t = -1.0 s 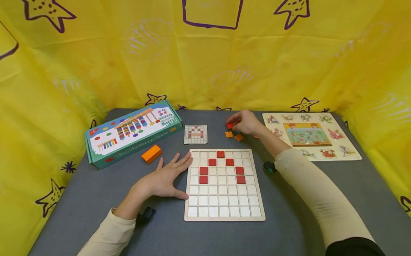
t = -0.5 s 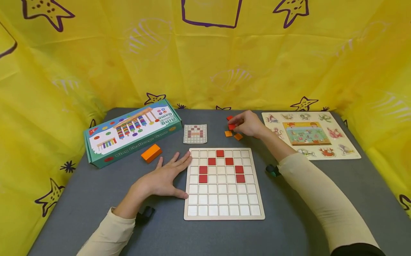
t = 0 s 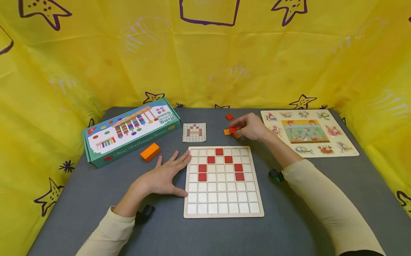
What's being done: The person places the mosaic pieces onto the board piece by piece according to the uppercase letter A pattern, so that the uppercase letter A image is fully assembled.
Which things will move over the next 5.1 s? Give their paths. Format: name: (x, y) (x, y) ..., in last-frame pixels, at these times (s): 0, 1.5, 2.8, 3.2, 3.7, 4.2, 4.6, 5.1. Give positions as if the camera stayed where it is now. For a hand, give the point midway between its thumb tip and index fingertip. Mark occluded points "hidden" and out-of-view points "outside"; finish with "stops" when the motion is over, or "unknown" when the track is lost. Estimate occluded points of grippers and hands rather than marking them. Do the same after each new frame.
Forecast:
red square tile: (233, 130) (238, 155) (242, 172) (243, 175) (244, 178) (242, 183) stops
right hand: (231, 130) (236, 157) (241, 175) (243, 177) (244, 181) (243, 186) stops

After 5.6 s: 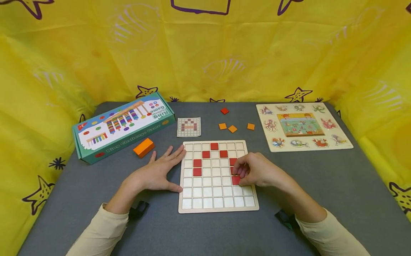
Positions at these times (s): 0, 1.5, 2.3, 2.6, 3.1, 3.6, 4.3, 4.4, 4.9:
right hand: (237, 182) (230, 127) (223, 112) (223, 111) (223, 112) (224, 112) (222, 113) (222, 114) (222, 119)

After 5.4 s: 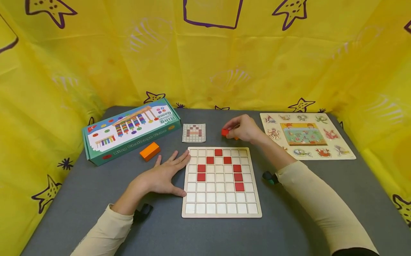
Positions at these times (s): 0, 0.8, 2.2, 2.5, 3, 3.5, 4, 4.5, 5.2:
red square tile: (225, 132) (217, 145) (202, 176) (203, 178) (204, 183) (203, 185) stops
right hand: (223, 133) (216, 148) (201, 178) (202, 182) (202, 187) (201, 189) stops

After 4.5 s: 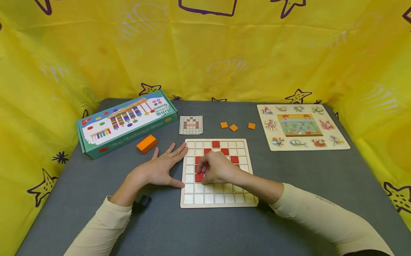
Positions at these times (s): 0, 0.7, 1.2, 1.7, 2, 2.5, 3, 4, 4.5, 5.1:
orange square tile: (251, 126) (251, 126) (251, 126) (251, 126) (251, 126) (251, 125) (251, 126) (249, 127) (246, 129) (245, 132)
right hand: (198, 181) (198, 182) (205, 170) (224, 143) (237, 130) (249, 123) (250, 126) (248, 127) (245, 129) (244, 132)

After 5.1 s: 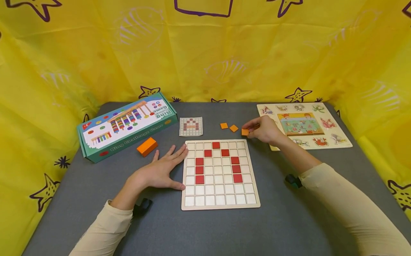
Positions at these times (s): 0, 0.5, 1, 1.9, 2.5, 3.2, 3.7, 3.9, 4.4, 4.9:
orange square tile: (245, 132) (240, 139) (232, 148) (219, 164) (212, 168) (209, 170) stops
right hand: (244, 133) (239, 140) (231, 149) (218, 166) (211, 171) (208, 173) (208, 173) (209, 172) (215, 156) (228, 136)

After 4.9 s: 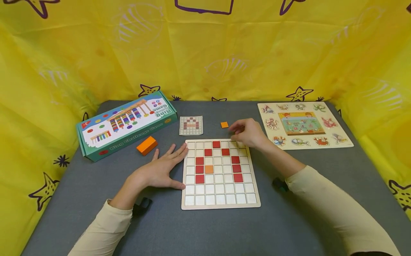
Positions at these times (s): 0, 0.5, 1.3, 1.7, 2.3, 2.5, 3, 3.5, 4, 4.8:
orange square tile: (234, 127) (234, 128) (234, 128) (234, 129) (235, 131) (235, 132) (232, 137) (228, 147) (224, 158) (219, 168)
right hand: (228, 135) (232, 128) (233, 129) (233, 129) (233, 131) (233, 133) (231, 139) (227, 148) (223, 161) (219, 170)

